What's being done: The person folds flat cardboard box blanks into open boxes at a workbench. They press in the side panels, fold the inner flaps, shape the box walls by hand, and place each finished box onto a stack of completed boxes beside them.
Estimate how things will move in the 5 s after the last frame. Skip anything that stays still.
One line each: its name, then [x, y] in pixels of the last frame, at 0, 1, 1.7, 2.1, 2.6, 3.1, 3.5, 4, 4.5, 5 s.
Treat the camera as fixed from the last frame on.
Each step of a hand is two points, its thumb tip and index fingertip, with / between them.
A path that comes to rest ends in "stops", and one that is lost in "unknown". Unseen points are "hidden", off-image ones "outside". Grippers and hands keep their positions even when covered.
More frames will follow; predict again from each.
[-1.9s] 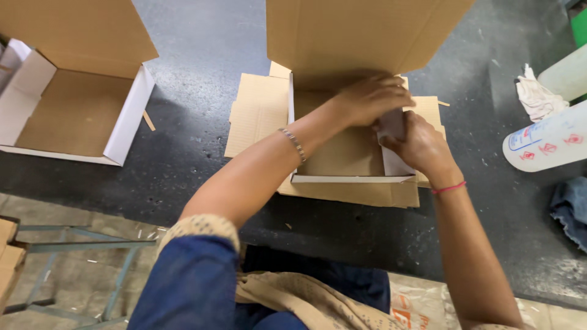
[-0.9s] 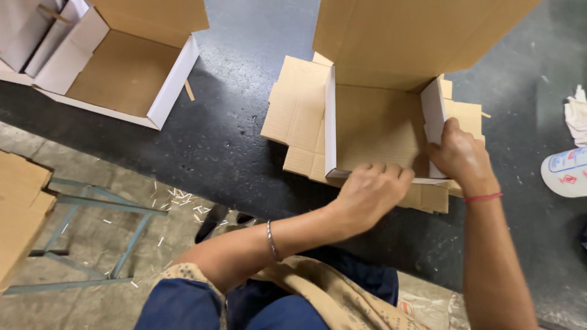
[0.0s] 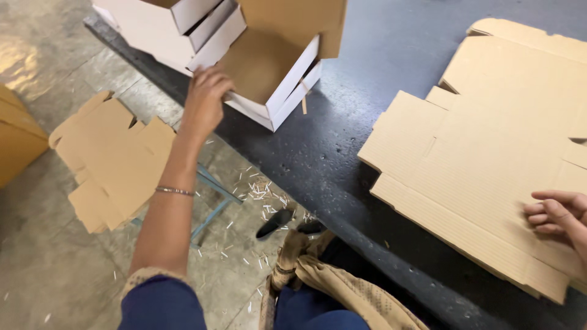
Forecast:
white and brown cardboard box blank: [495, 156] [508, 165] [498, 159] [506, 158] [479, 162] [480, 174] [473, 175] [475, 172] [468, 172] [477, 169]
left hand: [224, 93]/[233, 91] [370, 167]/[353, 143] [384, 159]/[391, 158] [462, 211]/[455, 152] [457, 240]/[452, 181] [438, 101]/[433, 118] [441, 117]/[448, 92] [453, 135]/[466, 120] [459, 102]/[448, 108] [383, 90]/[393, 98]
right hand: [549, 203]/[539, 196] [563, 284]/outside [582, 271]/[579, 255] [510, 225]/[557, 200] [463, 216]/[484, 198] [584, 171]/[560, 169] [542, 168]/[546, 154] [516, 162]/[532, 146] [546, 143]/[539, 151] outside

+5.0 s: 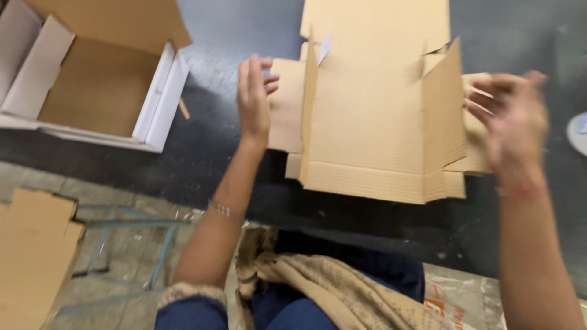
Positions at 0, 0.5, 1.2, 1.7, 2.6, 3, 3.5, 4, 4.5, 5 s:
white and brown cardboard box blank: [369, 105] [369, 108] [381, 102] [384, 96] [383, 109] [381, 110] [381, 109] [381, 108] [383, 109] [388, 113]
left hand: [254, 61]/[270, 65] [339, 196]/[331, 179] [307, 165]/[304, 138] [306, 24]/[321, 35] [306, 28]/[324, 42] [307, 30]/[325, 42] [307, 30]/[326, 40] [308, 32]/[328, 43] [305, 45]/[325, 62] [333, 77]/[317, 61]
right hand: [533, 81]/[488, 89] [386, 207]/[393, 191] [407, 178]/[386, 162] [414, 167]/[394, 156] [475, 69]/[465, 65] [460, 70]/[450, 68] [446, 81]/[431, 62] [394, 183]/[391, 172] [403, 164]/[393, 158] [394, 180]/[363, 159]

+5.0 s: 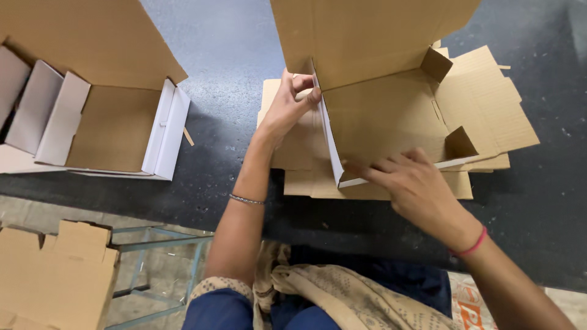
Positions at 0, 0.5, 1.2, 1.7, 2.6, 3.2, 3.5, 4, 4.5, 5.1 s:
white and brown cardboard box blank: [385, 115] [395, 112] [381, 109] [378, 113] [372, 112] [368, 113] [365, 113] [391, 122] stops
left hand: [322, 88]/[309, 72] [349, 101]/[320, 80] [316, 103]/[304, 78] [307, 139]/[294, 91] [316, 85]/[301, 67] [433, 160]/[442, 62] [441, 160]/[434, 68] [482, 153]/[451, 68] [505, 146]/[453, 66] [491, 139]/[447, 61]
right hand: [397, 184]/[362, 166] [387, 179]/[381, 163] [364, 171]/[368, 166] [362, 173]/[358, 166] [356, 178]/[356, 164] [493, 130]/[507, 116] [486, 118]/[504, 98] [499, 101]/[503, 75] [509, 97]/[517, 74] [505, 89]/[487, 87]

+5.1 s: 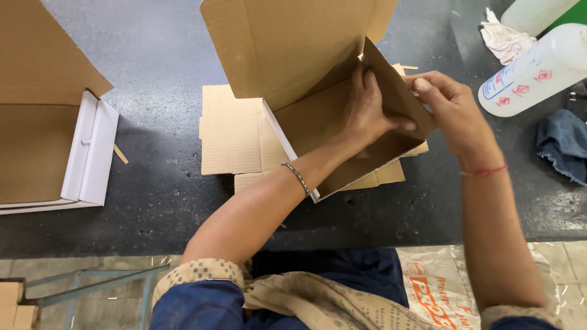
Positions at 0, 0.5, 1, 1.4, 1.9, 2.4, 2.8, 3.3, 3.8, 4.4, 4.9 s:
white and brown cardboard box blank: [330, 124] [331, 123] [332, 120] [329, 121] [332, 123] [333, 126] [336, 122] [322, 117] [9, 127] [1, 133] [1, 133]
white and brown cardboard box blank: [238, 131] [238, 131] [238, 131] [238, 131] [238, 131] [238, 131] [238, 131] [238, 131] [238, 131] [299, 109] [308, 108]
left hand: [413, 128]/[369, 64] [411, 129]/[369, 63] [397, 116]/[368, 64] [394, 106]/[360, 67] [355, 120]/[353, 84] [378, 88]/[376, 92] [388, 101]/[397, 80] [345, 183]/[347, 170] [19, 192]/[29, 183] [155, 175]/[138, 156] [216, 162]/[195, 151]
right hand: [415, 84]/[403, 83] [417, 86]/[406, 86] [384, 104]/[378, 96] [386, 103]/[379, 96] [373, 121]/[382, 98] [381, 116]/[396, 107] [412, 92]/[411, 100] [408, 104]/[403, 110] [378, 113]/[374, 121] [417, 112]/[418, 109] [404, 151]/[429, 130]

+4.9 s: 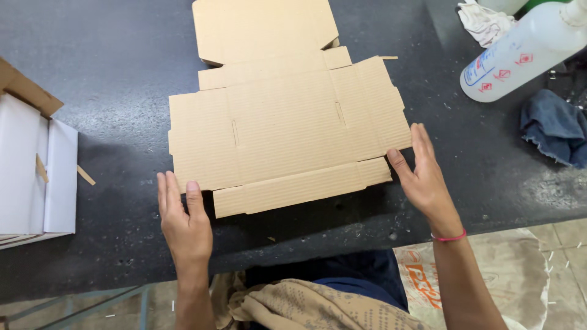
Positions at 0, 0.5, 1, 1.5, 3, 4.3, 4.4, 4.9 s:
white and brown cardboard box blank: [286, 115] [288, 115] [281, 106] [280, 113] [286, 115] [273, 121] [275, 120] [286, 115]
left hand: [192, 182]/[168, 171] [215, 177]/[218, 166] [301, 157]/[258, 118] [291, 141]/[258, 112] [229, 53]/[230, 73] [262, 213]/[256, 183] [249, 215]/[248, 178] [218, 186]/[197, 161]
right hand: [391, 150]/[415, 125] [397, 138]/[393, 127] [303, 157]/[323, 104] [336, 105]/[317, 106] [308, 47]/[310, 62] [331, 211]/[328, 193] [328, 212]/[323, 193] [336, 169]/[316, 164]

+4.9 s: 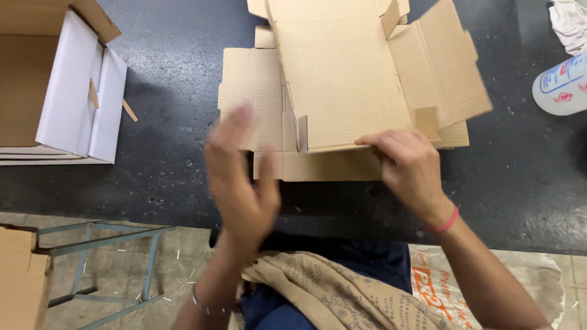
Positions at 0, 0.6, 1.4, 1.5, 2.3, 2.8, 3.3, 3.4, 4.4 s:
left hand: [268, 139]/[254, 109] outside/[266, 6] [251, 10]/[281, 29] [252, 15]/[286, 35] [279, 49]/[266, 44] [305, 74]/[273, 54] [276, 78]/[265, 55] [272, 72]/[264, 45] [334, 108]/[305, 31]
right hand: [380, 150]/[361, 140] [372, 146]/[357, 138] [370, 149]/[355, 139] [369, 148]/[355, 140] [351, 154]/[325, 144] [352, 149]/[345, 143] [340, 156]/[330, 143] [336, 152]/[322, 139] [372, 140]/[371, 119]

